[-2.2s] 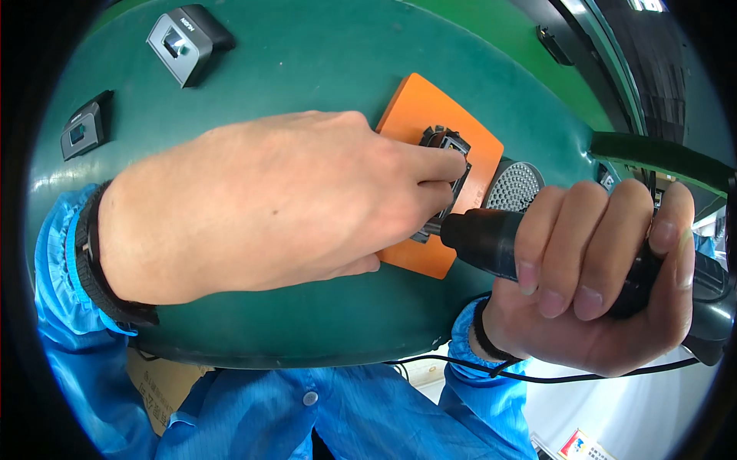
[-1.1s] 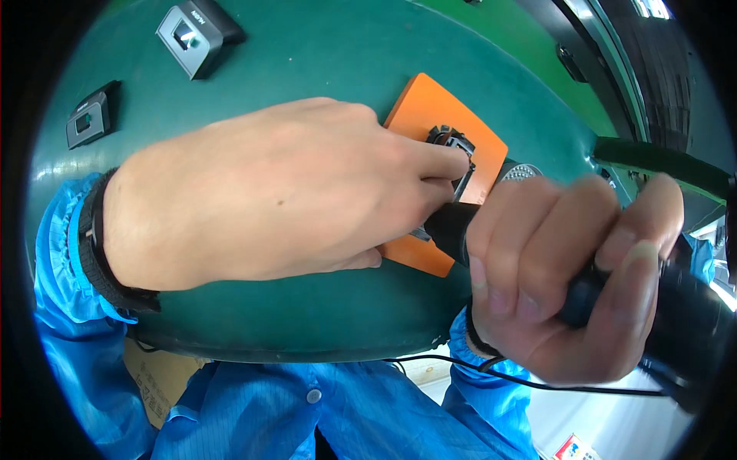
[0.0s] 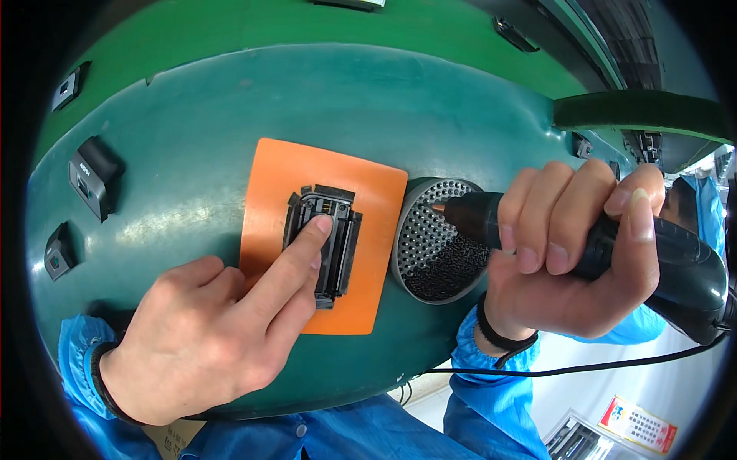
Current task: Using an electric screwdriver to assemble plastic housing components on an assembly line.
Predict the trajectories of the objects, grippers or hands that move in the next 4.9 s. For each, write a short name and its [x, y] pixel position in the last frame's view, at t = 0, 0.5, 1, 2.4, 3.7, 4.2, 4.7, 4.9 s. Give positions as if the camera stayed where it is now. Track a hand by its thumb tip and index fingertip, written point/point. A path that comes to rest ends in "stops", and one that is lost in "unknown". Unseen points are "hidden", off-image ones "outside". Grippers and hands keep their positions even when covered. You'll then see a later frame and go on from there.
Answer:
black electric screwdriver: [582, 242] [585, 238] [568, 290] [437, 260] [635, 272] [648, 315] [648, 326] [655, 330]
dark gray plastic housing: [322, 245] [320, 242] [331, 242] [330, 238] [295, 303] [284, 308] [330, 15] outside
left hand: [259, 332]/[281, 269] [255, 334]/[279, 275] [269, 312]/[287, 281] [264, 316]/[276, 287] [271, 307]/[279, 292] [216, 228]/[258, 252] [280, 48]/[260, 41] outside
right hand: [656, 211]/[627, 202] [642, 194]/[594, 187] [726, 250]/[682, 255] [687, 182]/[565, 181] [690, 234]/[666, 237] [675, 278]/[658, 274] [678, 294]/[660, 284] [681, 287]/[653, 294]

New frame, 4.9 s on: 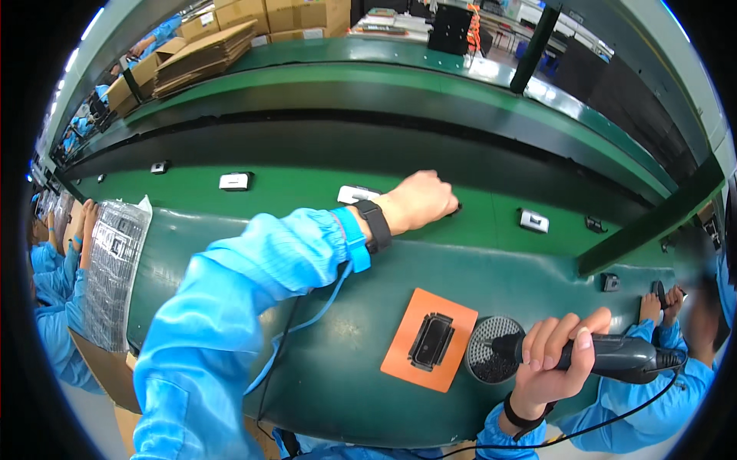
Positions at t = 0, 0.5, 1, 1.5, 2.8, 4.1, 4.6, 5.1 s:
black electric screwdriver: [585, 352] [585, 356] [585, 350] [574, 337] [540, 334] [497, 313] [489, 315] [554, 319]
dark gray plastic housing: [357, 195] [373, 200] [454, 335] [440, 332] [426, 338] [437, 336] [439, 335] [434, 339]
left hand: [434, 206]/[435, 206] [366, 210]/[373, 191] [402, 339]/[406, 338] [402, 363]/[423, 345] [392, 383]/[412, 347] [402, 368]/[407, 362] [407, 366]/[411, 360] [389, 380]/[413, 352]
right hand: [588, 325]/[580, 336] [598, 334]/[590, 338] [621, 335]/[610, 335] [613, 325]/[604, 322] [569, 309]/[550, 317] [530, 286]/[505, 290] [519, 288]/[492, 298] [584, 294]/[564, 291]

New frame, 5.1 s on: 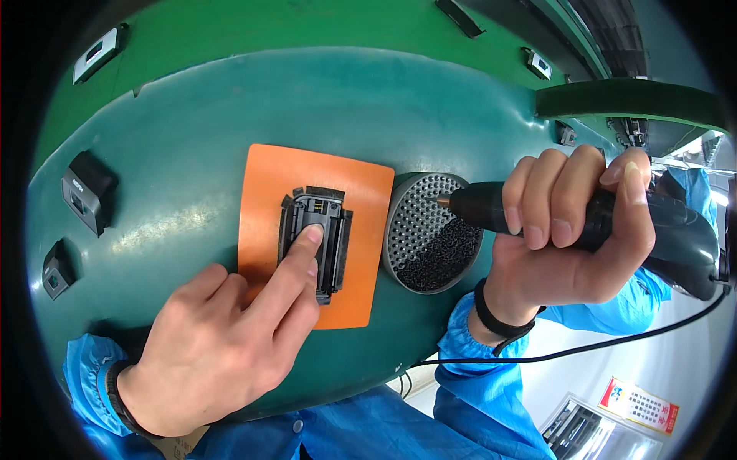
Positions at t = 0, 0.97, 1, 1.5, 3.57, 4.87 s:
black electric screwdriver: [582, 221] [585, 299] [575, 306] [477, 345] [591, 278] [568, 261]
dark gray plastic housing: [314, 244] [335, 238] [335, 236] [338, 235] [324, 241] [322, 242]
left hand: [271, 331]/[286, 277] [267, 321]/[293, 273] [266, 318]/[292, 274] [282, 305]/[301, 276] [273, 325]/[293, 277] [264, 333]/[292, 271]
right hand: [645, 190]/[619, 173] [681, 289]/[655, 287] [681, 316]/[657, 307] [587, 361]/[555, 345] [677, 287]/[651, 282] [610, 227]/[595, 229]

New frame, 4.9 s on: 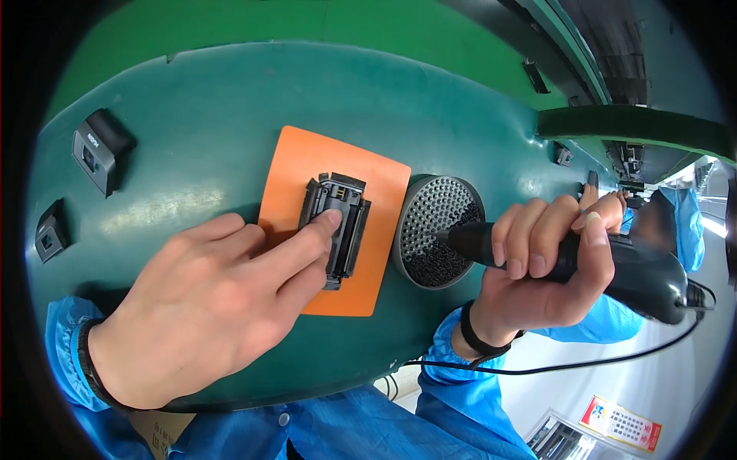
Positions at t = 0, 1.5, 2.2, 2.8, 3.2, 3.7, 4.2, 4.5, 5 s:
black electric screwdriver: [567, 258] [512, 214] [467, 243] [596, 234] [570, 222] [573, 223] [577, 299] [475, 317] [441, 309]
left hand: [264, 317]/[303, 254] [276, 287]/[303, 257] [278, 300]/[295, 270] [269, 307]/[298, 261] [260, 314]/[300, 250] [259, 329]/[296, 263] [278, 318]/[307, 256] [273, 310]/[304, 251] [270, 304]/[302, 247]
right hand: [605, 228]/[591, 230] [639, 183]/[590, 169] [627, 168]/[534, 159] [664, 222]/[641, 211] [636, 205]/[616, 193] [629, 192]/[612, 173] [682, 283]/[658, 275] [619, 304]/[568, 293] [592, 306]/[534, 299]

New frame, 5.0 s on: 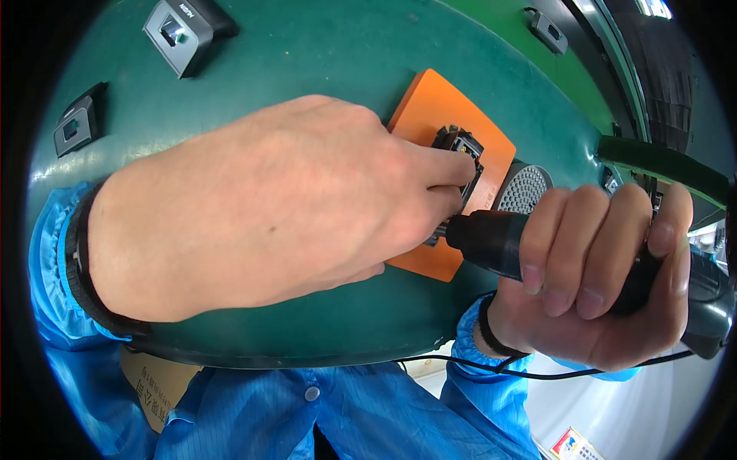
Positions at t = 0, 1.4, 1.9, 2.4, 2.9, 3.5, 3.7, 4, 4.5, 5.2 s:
black electric screwdriver: [590, 264] [647, 294] [646, 319] [641, 323] [660, 321] [652, 278] [647, 269] [644, 258] [636, 248] [639, 245]
dark gray plastic housing: [456, 178] [607, 195] outside outside stops
dark gray plastic housing: hidden hidden hidden hidden [565, 236] [487, 189] [473, 186] [438, 181] [433, 185] [440, 184]
left hand: [348, 250]/[407, 195] [533, 155]/[517, 152] outside outside [370, 192]/[389, 186] [375, 235]/[422, 188] [382, 229]/[426, 191] [362, 275]/[398, 209] [347, 268]/[393, 202] [357, 258]/[388, 209]
right hand: [686, 269]/[670, 251] [678, 291]/[667, 287] [663, 303]/[653, 298] [653, 284]/[641, 281] [675, 294]/[665, 290] [681, 267]/[675, 257] [683, 260]/[677, 250] [674, 249]/[669, 232] [666, 242]/[665, 213] [677, 237]/[668, 230]

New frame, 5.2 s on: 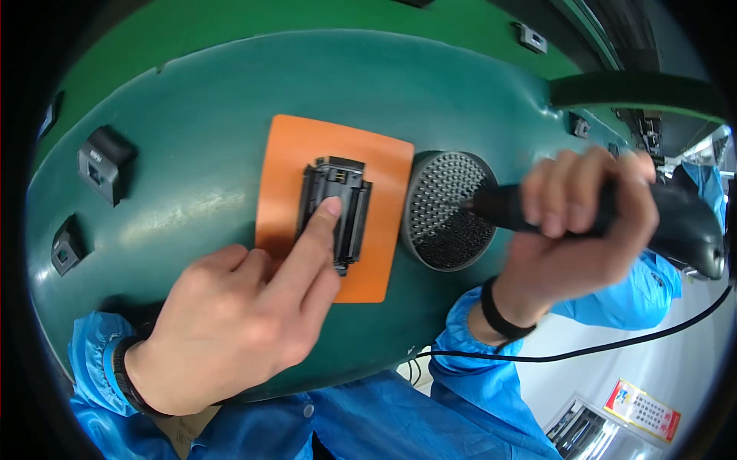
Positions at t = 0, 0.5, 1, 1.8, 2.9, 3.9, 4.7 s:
black electric screwdriver: [593, 212] [567, 200] [517, 181] [581, 201] [602, 193] [455, 179] [600, 188]
left hand: [288, 300]/[296, 254] [288, 286]/[295, 266] [290, 286]/[294, 266] [286, 291]/[293, 270] [279, 285]/[294, 258] [288, 283]/[293, 265] [279, 289]/[291, 254]

